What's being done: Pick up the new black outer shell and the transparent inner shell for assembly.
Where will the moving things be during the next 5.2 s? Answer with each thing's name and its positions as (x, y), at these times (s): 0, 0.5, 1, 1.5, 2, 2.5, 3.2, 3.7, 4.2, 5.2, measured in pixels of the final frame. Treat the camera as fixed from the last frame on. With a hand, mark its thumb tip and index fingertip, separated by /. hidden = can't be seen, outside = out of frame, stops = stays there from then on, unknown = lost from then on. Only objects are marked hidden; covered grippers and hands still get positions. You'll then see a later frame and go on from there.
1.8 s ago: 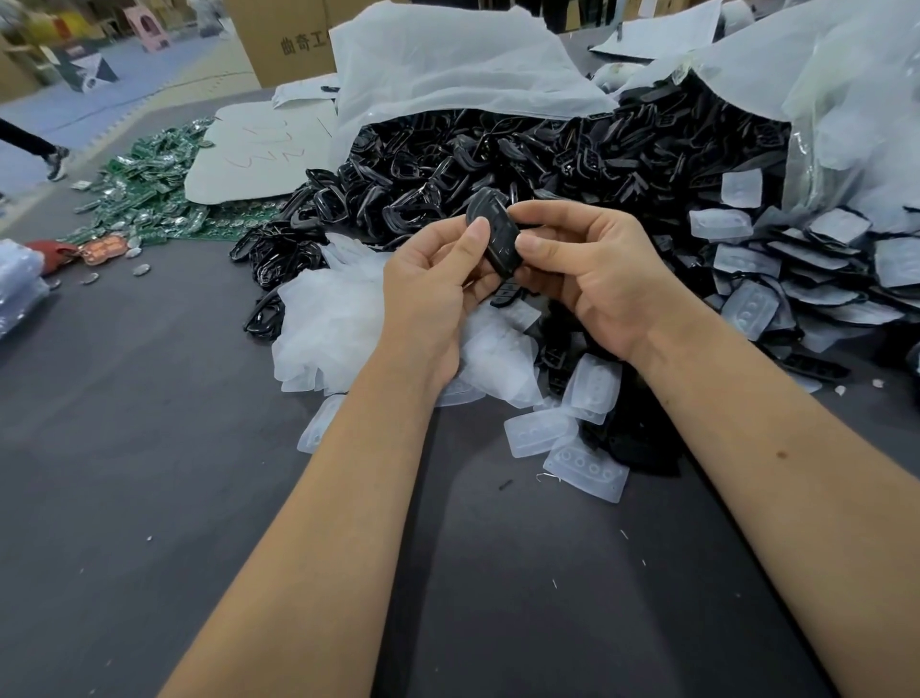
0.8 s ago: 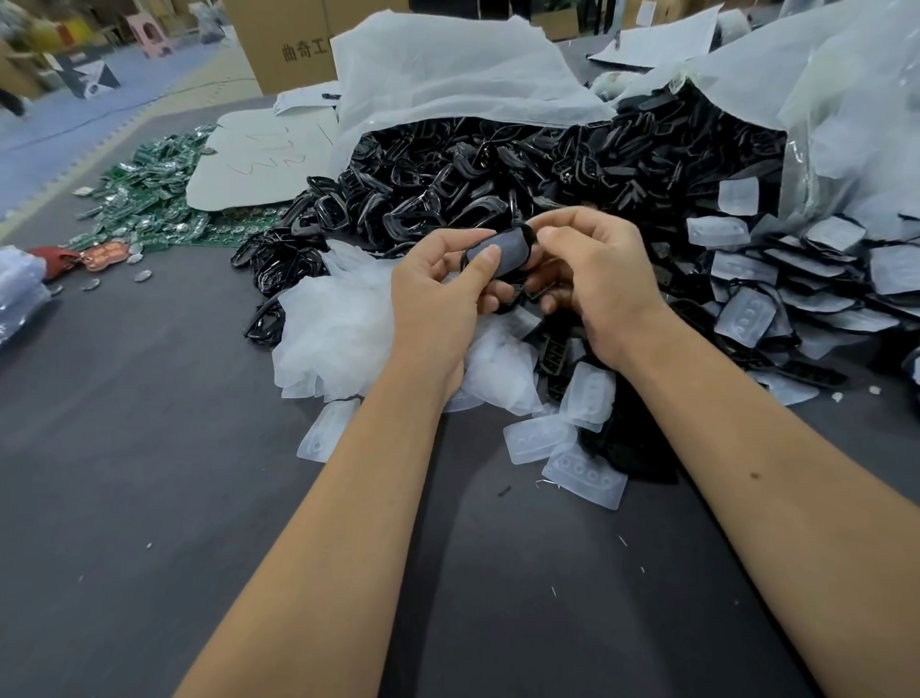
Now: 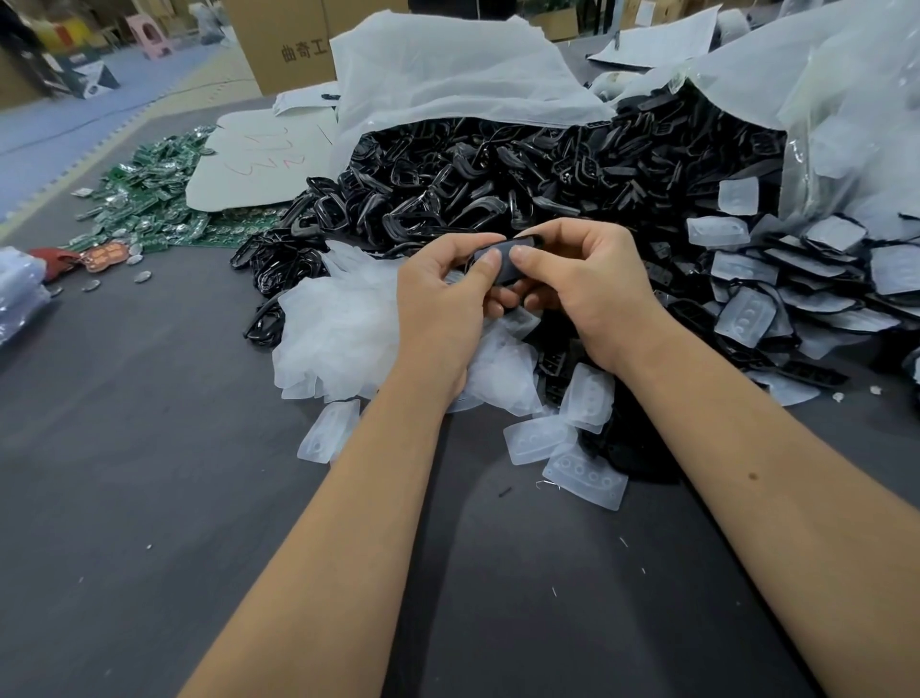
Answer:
left hand: (492, 263)/(502, 249) (489, 260)/(490, 254) (497, 262)/(498, 254) (497, 263)/(501, 255) (501, 265)/(502, 257) (496, 257)/(496, 259) (488, 258)/(494, 258) (492, 254)/(496, 254) (494, 256)/(495, 257) (478, 261)/(489, 264)
right hand: (517, 255)/(512, 254) (524, 248)/(524, 240) (526, 238)/(528, 242) (534, 238)/(532, 247) (533, 243)/(546, 235) (527, 239)/(516, 235) (521, 249)/(509, 250) (514, 246)/(512, 250) (518, 249)/(511, 250) (533, 272)/(505, 241)

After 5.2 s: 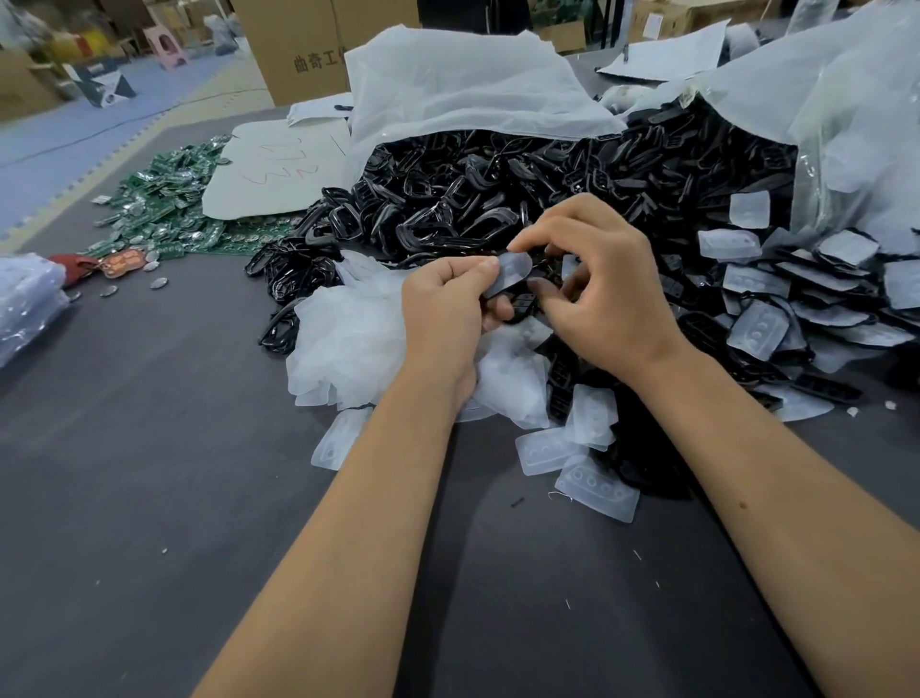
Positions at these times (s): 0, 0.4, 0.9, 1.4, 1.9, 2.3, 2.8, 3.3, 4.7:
black key shell with translucent liner: (507, 272) (510, 235) (506, 249) (517, 242) (524, 243) (539, 244) (545, 241) (544, 241) (530, 248)
left hand: (491, 271)/(502, 275) (468, 233)/(501, 257) (491, 263)/(511, 262) (498, 254)/(511, 266) (503, 253)/(515, 265) (509, 257)/(526, 272) (498, 259)/(509, 263) (496, 256)/(501, 256) (484, 250)/(490, 241)
right hand: (545, 283)/(518, 253) (526, 261)/(521, 255) (532, 259)/(525, 257) (536, 260)/(538, 233) (539, 265)/(535, 232) (535, 252)/(531, 250) (541, 248)/(535, 251) (544, 242)/(530, 250) (534, 262)/(552, 257)

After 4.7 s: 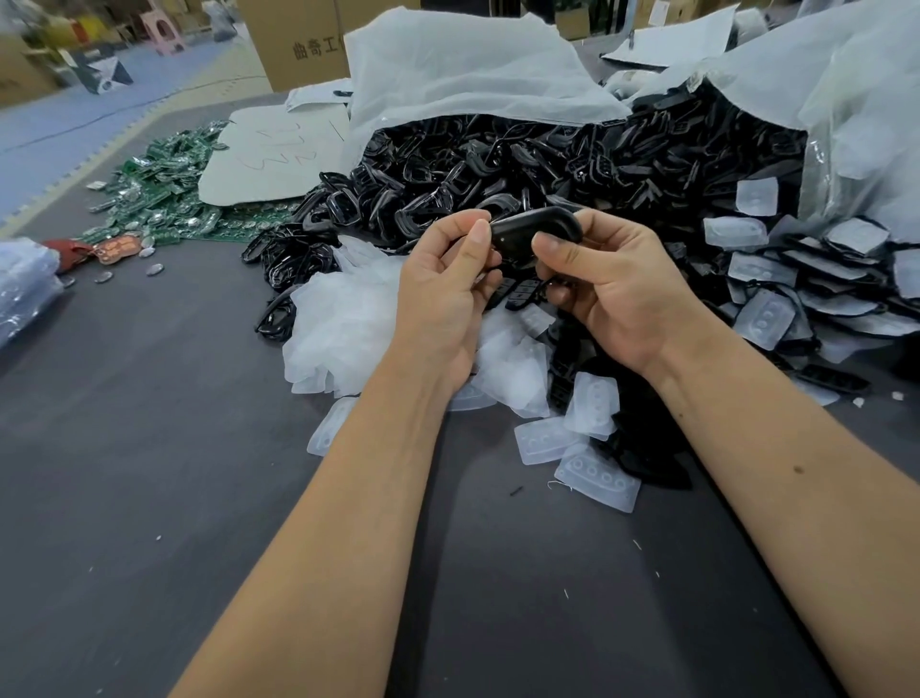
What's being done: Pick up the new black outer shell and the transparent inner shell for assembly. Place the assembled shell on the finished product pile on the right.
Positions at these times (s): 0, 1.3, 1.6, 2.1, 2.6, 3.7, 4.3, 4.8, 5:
black key shell with translucent liner: (532, 233) (533, 265) (534, 270) (543, 253) (545, 251) (856, 243) hidden hidden hidden
left hand: (484, 235)/(491, 227) (523, 255)/(521, 241) (523, 261)/(526, 245) (530, 260)/(523, 253) (520, 262)/(526, 262) (811, 239)/(823, 245) (507, 284)/(523, 271) (549, 250)/(531, 233) (528, 260)/(530, 256)
right hand: (535, 247)/(554, 242) (537, 227)/(530, 246) (537, 229)/(537, 247) (555, 214)/(553, 243) (561, 211)/(560, 239) (871, 222)/(896, 232) (615, 253)/(590, 226) (650, 256)/(635, 239) (648, 236)/(631, 226)

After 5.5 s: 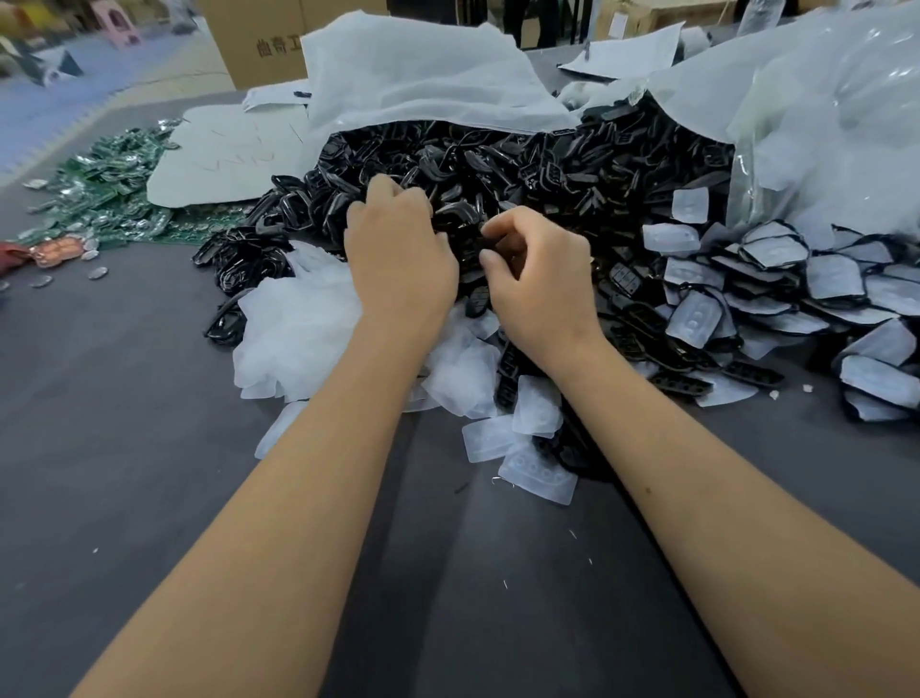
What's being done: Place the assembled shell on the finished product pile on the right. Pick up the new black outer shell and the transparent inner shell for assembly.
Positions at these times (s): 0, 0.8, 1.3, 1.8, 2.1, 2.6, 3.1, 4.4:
black outer shell frame: (417, 216) (444, 267) (464, 251) (430, 250) (433, 256) (438, 264) (447, 266) (465, 270)
black button insert: (503, 250) (487, 265) (488, 268) (489, 271) (482, 260) (472, 260) (464, 269) (469, 270)
left hand: (432, 224)/(422, 205) (426, 265)/(421, 244) (460, 288)/(452, 214) (410, 258)/(433, 251) (405, 260)/(434, 274) (413, 266)/(431, 245) (420, 269)/(444, 260) (447, 276)/(454, 263)
right hand: (491, 253)/(487, 240) (487, 269)/(461, 256) (478, 268)/(482, 263) (505, 297)/(461, 241) (481, 278)/(487, 230) (467, 269)/(485, 256) (476, 262)/(486, 258) (470, 269)/(484, 273)

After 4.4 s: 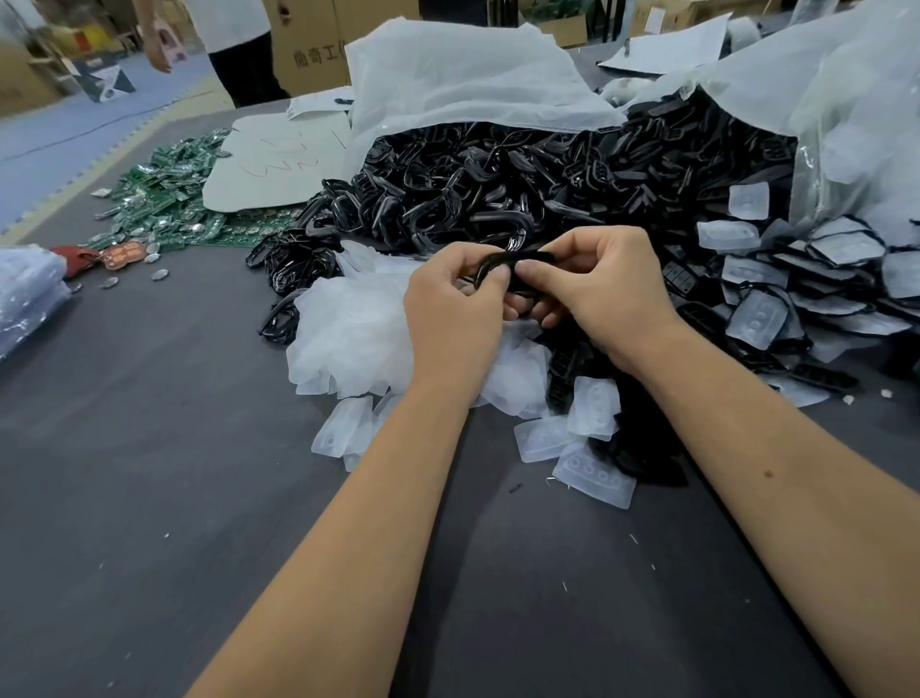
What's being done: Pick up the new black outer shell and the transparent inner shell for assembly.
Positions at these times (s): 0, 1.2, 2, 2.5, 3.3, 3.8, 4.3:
black outer shell frame: (513, 269) (471, 261) (473, 253) (479, 256) (483, 263) (484, 264) (486, 271)
black button insert: (517, 269) (472, 261) (475, 253) (481, 256) (485, 263) hidden hidden
translucent inner shell: hidden hidden (520, 303) (535, 259) (529, 253) (524, 256) (510, 269)
left hand: (495, 275)/(504, 262) (468, 272)/(455, 257) (466, 267)/(455, 256) (469, 267)/(459, 260) (481, 273)/(487, 250) (485, 266)/(496, 249) (463, 249)/(507, 250)
right hand: (519, 268)/(533, 272) (545, 247)/(547, 253) (519, 294)/(536, 293) (546, 252)/(548, 256) (544, 256)/(539, 245) (542, 247)/(542, 250) (521, 257)/(538, 253)

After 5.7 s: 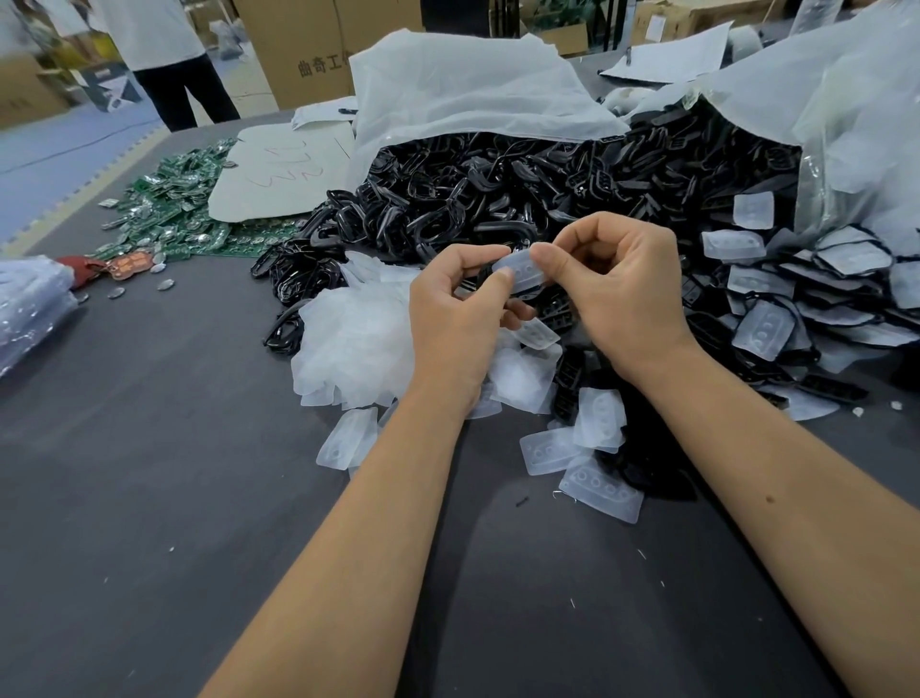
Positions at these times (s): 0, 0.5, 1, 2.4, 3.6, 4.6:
right hand: (533, 247)/(550, 258) (529, 253)/(546, 269) (525, 257)/(545, 269) (528, 252)/(547, 272) (536, 265)/(534, 275) (543, 274)/(534, 284)

